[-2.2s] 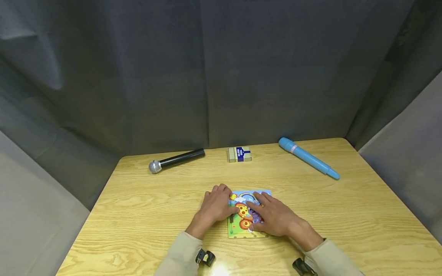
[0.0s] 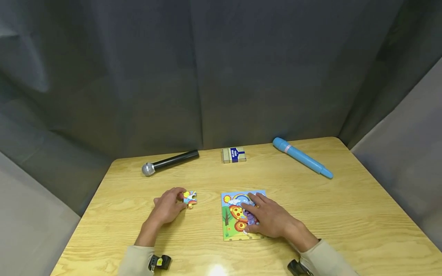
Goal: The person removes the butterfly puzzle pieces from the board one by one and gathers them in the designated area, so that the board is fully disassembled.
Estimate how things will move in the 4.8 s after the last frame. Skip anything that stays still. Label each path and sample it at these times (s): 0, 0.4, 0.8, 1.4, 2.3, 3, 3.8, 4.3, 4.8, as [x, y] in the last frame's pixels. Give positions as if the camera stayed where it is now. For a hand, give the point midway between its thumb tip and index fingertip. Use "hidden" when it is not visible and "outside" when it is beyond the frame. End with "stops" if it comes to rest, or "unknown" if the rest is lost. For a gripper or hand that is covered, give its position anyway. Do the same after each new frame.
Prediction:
puzzle piece with yellow sun: [190, 198] [176, 199] [168, 201] stops
left hand: [195, 195] [181, 196] [174, 198] [195, 192] [244, 200] [247, 199] [245, 202] [245, 202] [246, 199]

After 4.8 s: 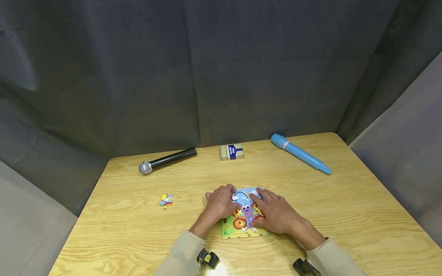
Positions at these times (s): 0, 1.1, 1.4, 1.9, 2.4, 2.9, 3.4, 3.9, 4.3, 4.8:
puzzle piece with rainbow: [240, 194] [228, 193] [214, 191] [195, 193] [185, 196] stops
left hand: [244, 196] [233, 192] [218, 192] [199, 193] [190, 195] [196, 190] [223, 192] [244, 197] [254, 201] [257, 201]

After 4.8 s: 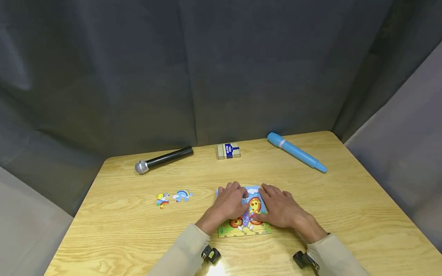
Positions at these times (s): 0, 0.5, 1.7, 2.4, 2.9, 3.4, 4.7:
puzzle piece with cloud and wing tip: [253, 194] [251, 193] [220, 193] [202, 195] stops
left hand: [253, 199] [255, 196] [225, 192] [208, 192] [208, 191] [226, 200] [234, 209]

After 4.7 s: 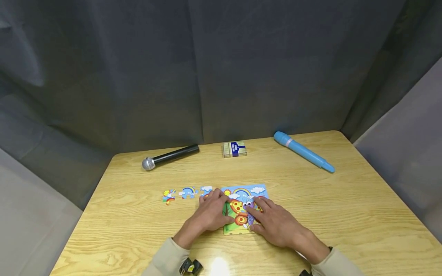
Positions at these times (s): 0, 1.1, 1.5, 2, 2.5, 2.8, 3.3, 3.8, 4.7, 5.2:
puzzle piece with tree and wing: [232, 208] [229, 206] [214, 205] [191, 207] [173, 210] [168, 211] stops
left hand: [239, 208] [232, 204] [217, 204] [195, 205] [178, 208] [172, 210] [173, 209] [204, 200] [248, 207] [250, 207]

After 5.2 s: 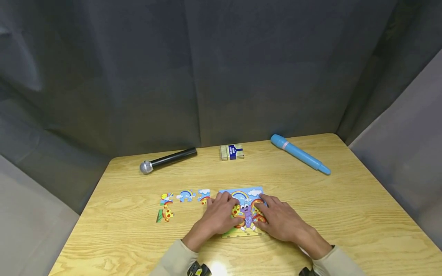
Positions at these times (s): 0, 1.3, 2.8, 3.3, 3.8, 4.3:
puzzle piece with purple butterfly face: [244, 210] [241, 207] [188, 211] [185, 213] stops
left hand: [247, 209] [242, 205] [193, 208] [190, 210] [214, 203] [243, 207]

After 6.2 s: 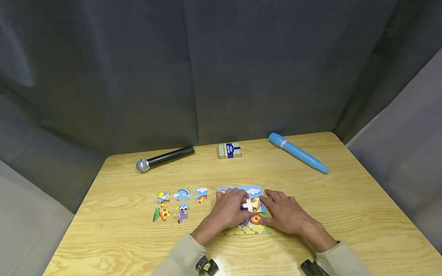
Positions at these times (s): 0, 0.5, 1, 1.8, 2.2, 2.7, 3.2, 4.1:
puzzle piece with spotted yellow wing: [251, 205] [237, 204] [217, 205] [201, 209] [203, 209] hidden hidden hidden
left hand: [256, 204] [242, 204] [221, 205] [204, 209] [209, 205] [234, 210] [237, 216] [237, 215]

